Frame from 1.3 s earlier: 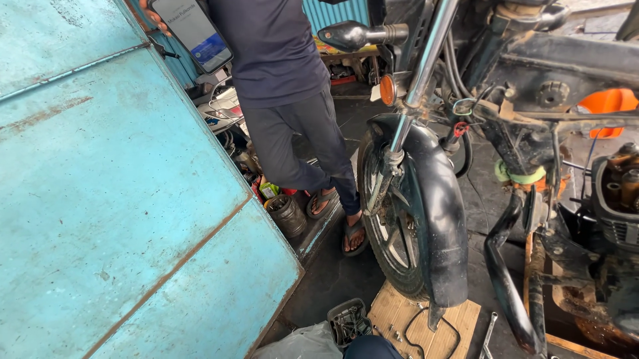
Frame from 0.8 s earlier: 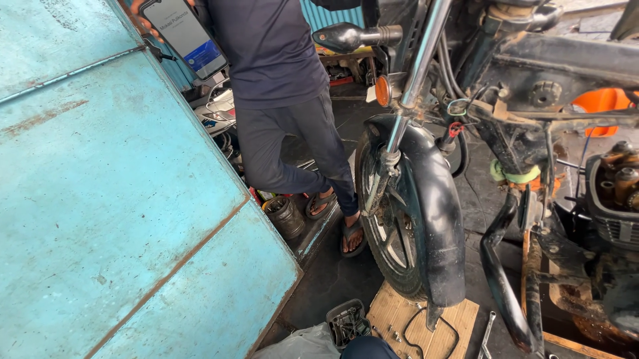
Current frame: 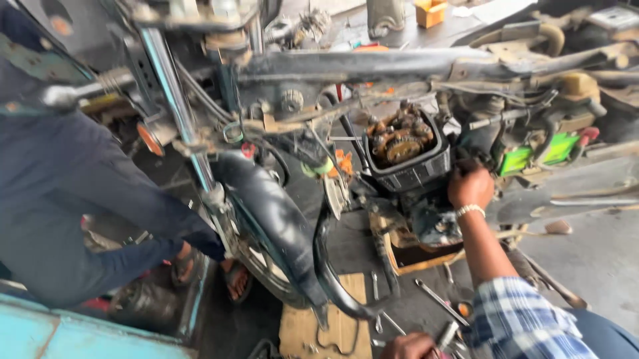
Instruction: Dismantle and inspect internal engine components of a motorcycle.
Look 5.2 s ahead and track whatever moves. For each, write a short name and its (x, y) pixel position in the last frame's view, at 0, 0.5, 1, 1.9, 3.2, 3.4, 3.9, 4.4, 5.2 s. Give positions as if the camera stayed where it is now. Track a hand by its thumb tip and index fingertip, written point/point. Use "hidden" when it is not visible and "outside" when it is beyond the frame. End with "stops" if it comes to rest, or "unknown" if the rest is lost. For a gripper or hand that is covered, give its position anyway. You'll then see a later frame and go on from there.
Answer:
pink cloth rag: hidden (446, 349) (463, 299) (450, 229) (436, 223) (424, 225) (497, 314) (451, 274) (457, 286)
left hand: (433, 347)/(422, 351) (429, 320)/(426, 330) (459, 264)/(454, 258) (437, 277)/(436, 266) (433, 283)/(442, 263) (429, 279)/(436, 259) (451, 286)/(429, 246) (432, 260)/(453, 264) (440, 261)/(455, 265)
right hand: (458, 165)/(461, 161) (453, 180)/(460, 171) (450, 286)/(453, 261) (443, 235)/(449, 228) (434, 233)/(445, 212) (439, 229)/(447, 221) (488, 295)/(478, 254) (466, 248)/(448, 235) (461, 159)/(456, 157)

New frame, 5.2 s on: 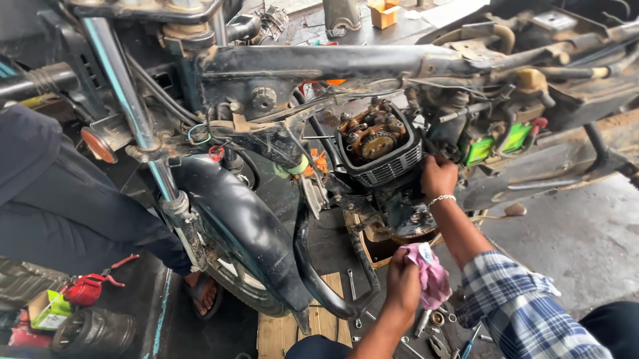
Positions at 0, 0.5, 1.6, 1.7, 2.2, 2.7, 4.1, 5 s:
pink cloth rag: (430, 275) (436, 276) (425, 286) (425, 287) (427, 291) (425, 288) (426, 286) (425, 292)
left hand: (414, 253)/(428, 255) (425, 255)/(437, 256) (416, 273)/(422, 269) (416, 272)/(421, 272) (420, 272)/(424, 276) (422, 269)/(424, 275) (421, 268)/(427, 272) (420, 276)/(426, 276)
right hand: (428, 156)/(423, 154) (431, 149)/(434, 156) (441, 144)/(444, 150) (439, 141)/(444, 150) (441, 135)/(445, 151) (447, 143)/(449, 147) (442, 162)/(435, 161) (433, 164)/(430, 155)

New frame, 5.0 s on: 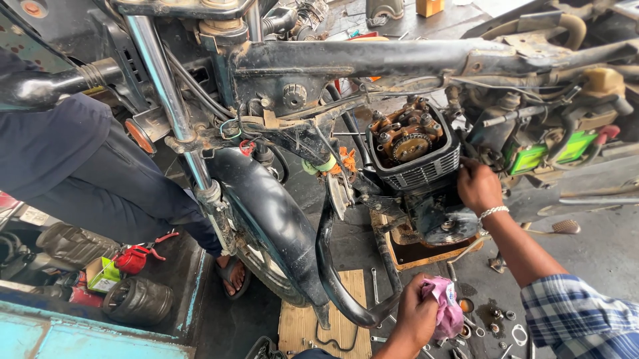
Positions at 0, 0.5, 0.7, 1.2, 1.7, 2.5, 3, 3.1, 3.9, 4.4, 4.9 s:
left hand: (440, 288)/(446, 289) (445, 288)/(450, 290) (441, 290)/(446, 290) (439, 292)/(442, 296) (440, 299)/(438, 302) (445, 300)/(446, 300) (445, 302)/(440, 302) (446, 301)/(442, 302) (447, 300)/(444, 302) (450, 302)/(443, 302) (446, 306)/(441, 308)

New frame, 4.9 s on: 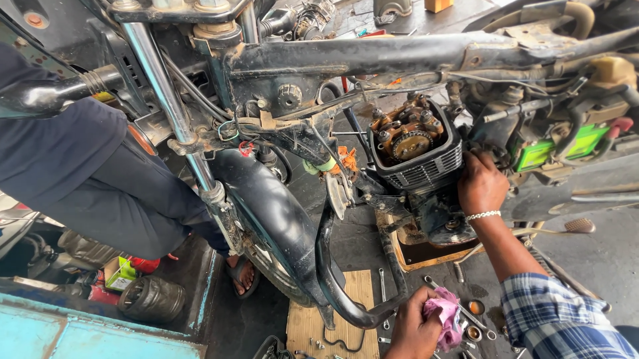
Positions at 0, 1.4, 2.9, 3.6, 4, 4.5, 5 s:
pink cloth rag: (446, 317) (443, 296) (456, 317) (460, 353) (463, 348) (454, 312) (443, 267)
left hand: (447, 306)/(442, 308) (439, 292)/(427, 286) (457, 316)/(444, 296) (463, 354)/(451, 325) (476, 344)/(452, 321) (455, 295)/(432, 292) (440, 259)/(428, 272)
right hand: (471, 165)/(465, 153) (458, 297)/(454, 302) (477, 338)/(477, 336) (474, 332)/(477, 339) (463, 333)/(470, 335) (456, 307)/(451, 302) (457, 280)/(460, 282)

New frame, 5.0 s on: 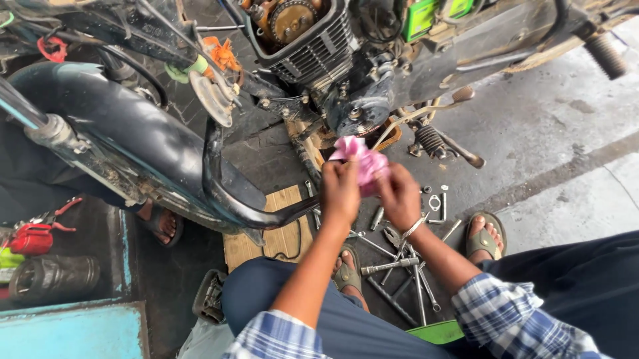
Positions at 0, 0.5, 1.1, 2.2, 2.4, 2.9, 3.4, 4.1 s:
pink cloth rag: (360, 164) (386, 130) (356, 158) (387, 135) (372, 113) (348, 146) (372, 122) (378, 178)
thin metal ring: hidden hidden hidden (353, 222) (356, 221) (354, 222) (360, 222) (388, 214)
left hand: (355, 156)/(346, 172) (371, 185)/(353, 196) (379, 199)/(356, 207) (379, 213)/(358, 221) (380, 214)/(360, 222) (378, 216)/(357, 223) (384, 215)/(363, 222) (414, 214)/(395, 216)
right hand: (377, 174)/(380, 174) (376, 147)/(378, 143) (381, 145)/(370, 151) (381, 144)/(385, 144) (363, 132)/(373, 129) (393, 132)/(382, 141) (364, 137)/(370, 138) (391, 179)/(385, 181)

